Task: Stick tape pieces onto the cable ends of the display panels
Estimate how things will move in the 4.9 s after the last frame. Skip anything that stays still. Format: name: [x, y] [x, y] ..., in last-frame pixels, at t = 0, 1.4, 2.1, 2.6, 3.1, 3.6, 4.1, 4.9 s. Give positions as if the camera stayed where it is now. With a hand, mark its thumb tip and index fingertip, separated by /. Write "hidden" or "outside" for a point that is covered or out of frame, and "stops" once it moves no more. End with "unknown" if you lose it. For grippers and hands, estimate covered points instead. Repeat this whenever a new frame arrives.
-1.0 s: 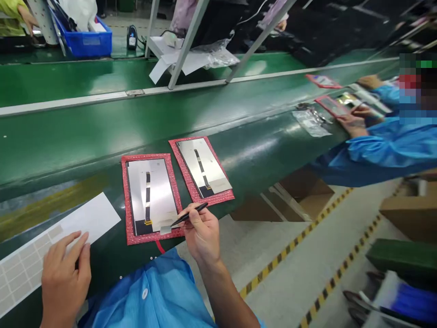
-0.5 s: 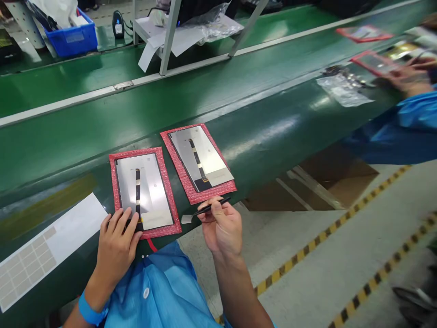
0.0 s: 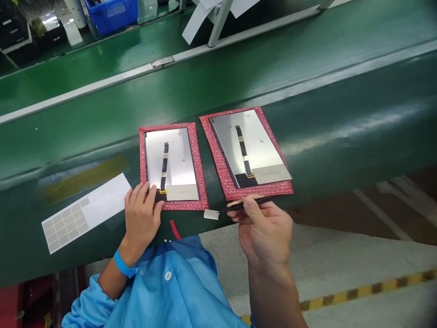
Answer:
black tweezers: [246, 204] [211, 191] [227, 214] [235, 218] [247, 210] [187, 172] stops
grey tape piece: [212, 214] [181, 206] [197, 224] [206, 228] stops
right hand: [240, 196]/[237, 202] [214, 184]/[207, 194] [220, 204]/[224, 211] [222, 206]/[228, 214] [226, 201]/[230, 202] [176, 172]/[179, 176] stops

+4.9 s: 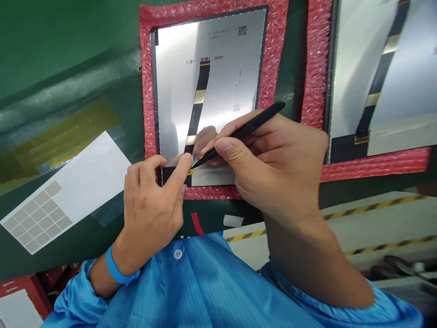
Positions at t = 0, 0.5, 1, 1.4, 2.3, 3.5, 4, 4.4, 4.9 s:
black tweezers: [239, 135] [256, 151] [255, 156] [268, 165] hidden hidden hidden hidden hidden
yellow translucent tape piece: [190, 171] [190, 171] [190, 171] [190, 171] [213, 248] [209, 269] [204, 263] [207, 268] [207, 266]
left hand: [174, 183]/[184, 158] [177, 183]/[186, 156] [177, 183]/[185, 155] [177, 183]/[185, 156] [210, 241]/[214, 266] [201, 264]/[205, 286] [193, 263]/[195, 287] [196, 267]/[198, 289] [197, 262]/[197, 279]
right hand: [207, 139]/[213, 146] [219, 151]/[219, 157] [214, 163]/[212, 165] [229, 164]/[230, 166] unknown

